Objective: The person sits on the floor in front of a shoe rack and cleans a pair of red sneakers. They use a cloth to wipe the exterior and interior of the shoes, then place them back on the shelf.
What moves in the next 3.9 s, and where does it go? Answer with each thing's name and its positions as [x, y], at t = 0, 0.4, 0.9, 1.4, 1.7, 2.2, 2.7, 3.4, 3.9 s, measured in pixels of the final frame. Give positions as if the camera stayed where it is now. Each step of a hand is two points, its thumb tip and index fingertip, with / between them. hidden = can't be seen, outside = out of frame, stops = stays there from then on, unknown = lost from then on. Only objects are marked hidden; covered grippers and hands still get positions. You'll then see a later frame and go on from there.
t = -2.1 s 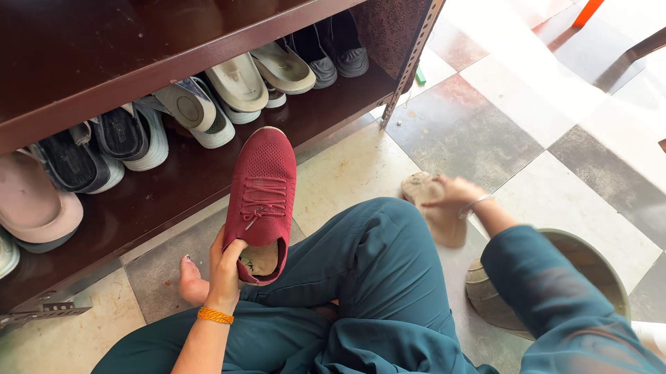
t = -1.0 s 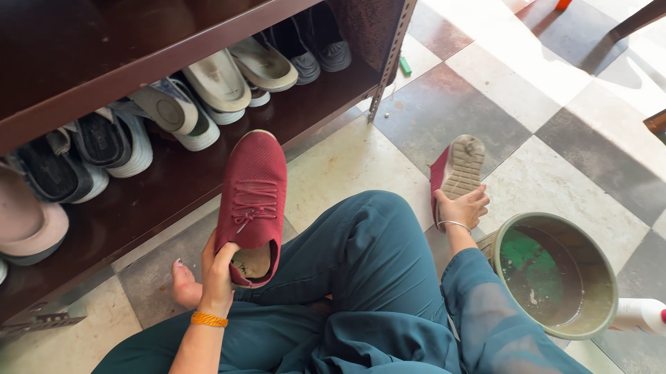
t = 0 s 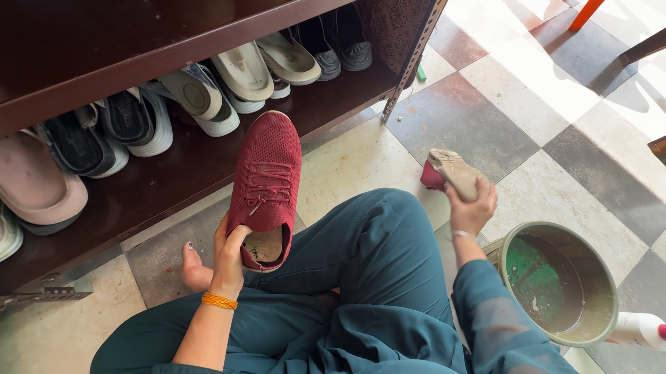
red knit sneaker: [452, 175] [463, 166] [455, 162] [448, 155] [442, 158] [452, 134] [419, 161] [441, 164] [407, 149]
right hand: [447, 188]/[476, 179] [462, 149]/[491, 136] [461, 145]/[482, 133] [460, 139]/[475, 132] [457, 155]/[469, 144] [461, 151]/[473, 139] [446, 163]/[451, 150] [450, 139]/[466, 109] [406, 187]/[420, 153]

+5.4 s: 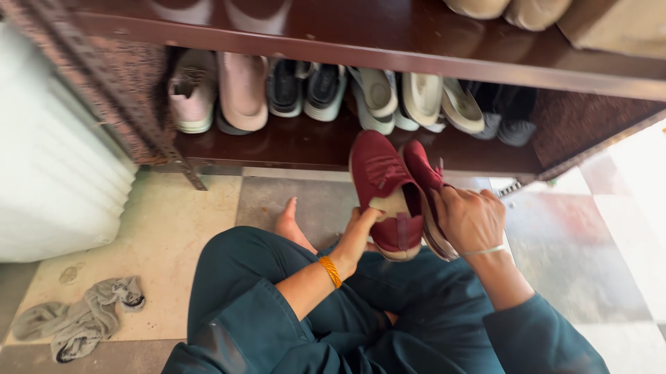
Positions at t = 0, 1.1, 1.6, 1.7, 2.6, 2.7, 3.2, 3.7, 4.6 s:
red knit sneaker: [385, 192] [381, 168] [391, 171] [390, 168] [359, 175] [356, 176] [340, 163] [323, 141] [382, 158]
red knit sneaker: [429, 197] [428, 192] [428, 196] [432, 202] [420, 201] [420, 202] [421, 214] [390, 216] [391, 219]
left hand: [378, 208]/[377, 207] [380, 206]/[364, 189] [387, 207]/[369, 190] [389, 208]/[370, 189] [335, 170]/[367, 167] [326, 165]/[363, 161] [327, 160]/[341, 157] [291, 147]/[327, 147] [347, 158]/[389, 167]
right hand: [435, 191]/[446, 205] [429, 195]/[436, 199] [418, 197]/[433, 207] [416, 198]/[434, 207] [428, 178]/[429, 180] [430, 181]/[432, 184] [429, 193]/[431, 195] [395, 203]/[405, 207] [440, 172]/[440, 139]

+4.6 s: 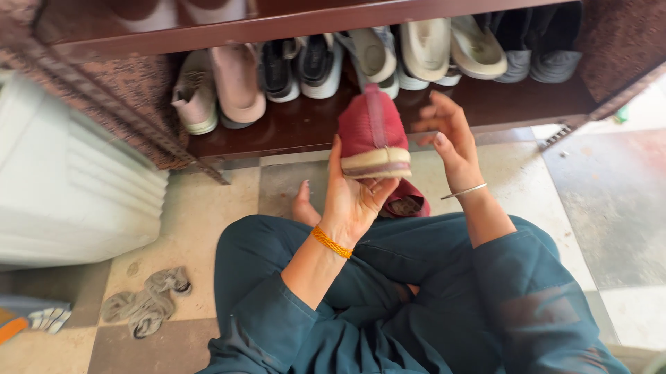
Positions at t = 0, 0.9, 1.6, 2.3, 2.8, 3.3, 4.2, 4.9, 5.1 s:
red knit sneaker: [373, 133] [662, 270] [653, 275] [633, 278] [624, 276] [646, 278] outside outside outside
left hand: [335, 138]/[384, 141] [385, 161]/[380, 147] [387, 167]/[391, 157] [385, 166]/[388, 179] [375, 162]/[373, 150] [383, 163]/[378, 143] [359, 141]/[360, 132] [357, 137]/[356, 126] [359, 137]/[357, 126]
right hand: [433, 140]/[433, 103] [637, 250]/[655, 246] [632, 277]/[641, 273] [630, 279]/[643, 282] [591, 258]/[620, 265] [614, 274]/[636, 286] [538, 28]/outside outside outside

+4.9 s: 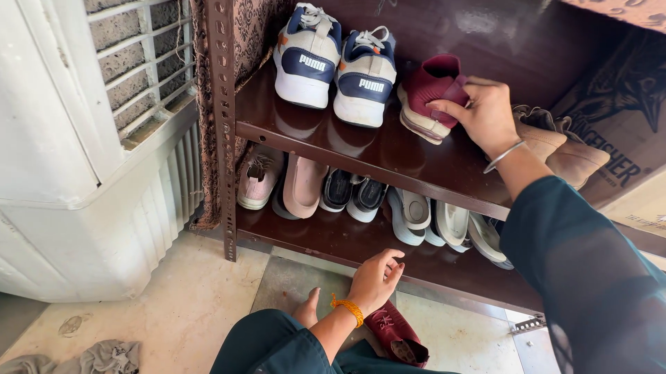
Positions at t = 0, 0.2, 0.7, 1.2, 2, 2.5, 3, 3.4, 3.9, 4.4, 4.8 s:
red knit sneaker: [432, 98] [424, 102] [418, 104] [424, 106] stops
red knit sneaker: [395, 332] [395, 332] [395, 332] [395, 332] [443, 331] [580, 269] [504, 126] [467, 121] [456, 126] [474, 129] [474, 129]
left hand: [402, 266]/[401, 255] [404, 267]/[402, 256] [403, 265]/[401, 254] [368, 237]/[369, 228] [373, 244]/[372, 233] [376, 245]/[375, 234] [379, 246]/[378, 233] [381, 246]/[380, 234] [383, 246]/[383, 234] [406, 341]/[397, 332] [387, 283]/[379, 272]
right hand: [433, 107]/[455, 100] [423, 110]/[443, 103] [430, 106]/[462, 76] [418, 335]/[420, 326] [463, 321]/[458, 314] [568, 275]/[570, 276] [537, 98]/[549, 113] [470, 90]/[486, 105] [473, 90]/[483, 90] [519, 262]/[539, 252] [384, 364]/[372, 343]

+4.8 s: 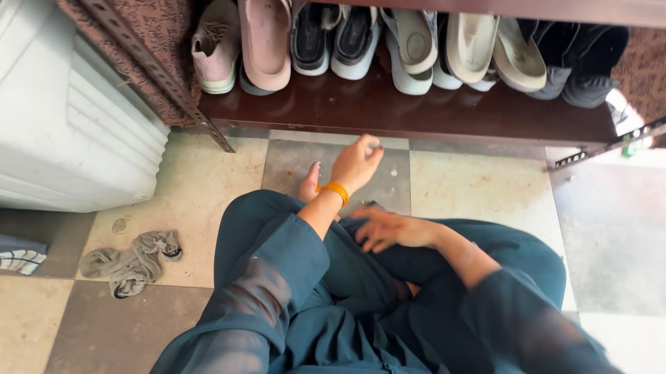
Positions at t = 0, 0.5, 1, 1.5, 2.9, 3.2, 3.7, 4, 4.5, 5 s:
left hand: [380, 148]/[373, 138] [378, 141]/[374, 132] [397, 147]/[393, 125] outside outside outside outside [480, 42]/outside [519, 121]/[539, 102] outside
right hand: [382, 224]/[369, 208] [376, 197]/[373, 185] [395, 162]/[391, 143] [438, 144]/[432, 126] [434, 147]/[425, 138] [431, 148]/[421, 140] [424, 150]/[415, 144] [423, 153]/[412, 148] [394, 173]/[401, 152] [397, 175]/[397, 154]

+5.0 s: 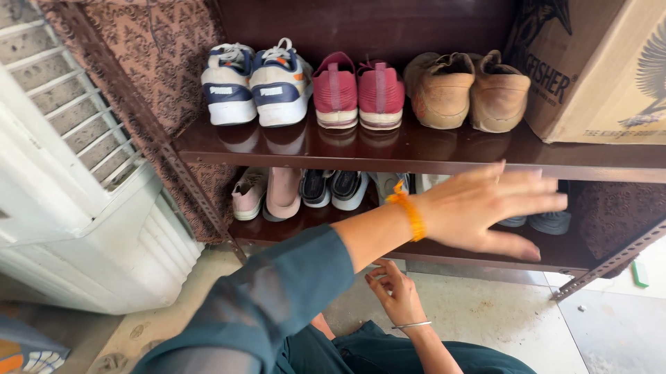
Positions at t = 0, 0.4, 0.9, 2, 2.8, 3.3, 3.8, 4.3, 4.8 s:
left hand: [530, 249]/[559, 196] [454, 191]/[461, 143] [253, 167]/[235, 138] [260, 137]/[213, 120] [392, 269]/[405, 252] [412, 294]/[408, 257] [358, 181]/[321, 136] [308, 118]/[298, 62] [322, 109]/[312, 51]
right hand: [371, 280]/[373, 262] [371, 283]/[372, 266] [366, 288]/[367, 272] [361, 295]/[360, 276] [376, 288]/[377, 280] [427, 275]/[410, 238] [396, 260]/[411, 239] [387, 269]/[400, 248] [383, 270]/[394, 249]

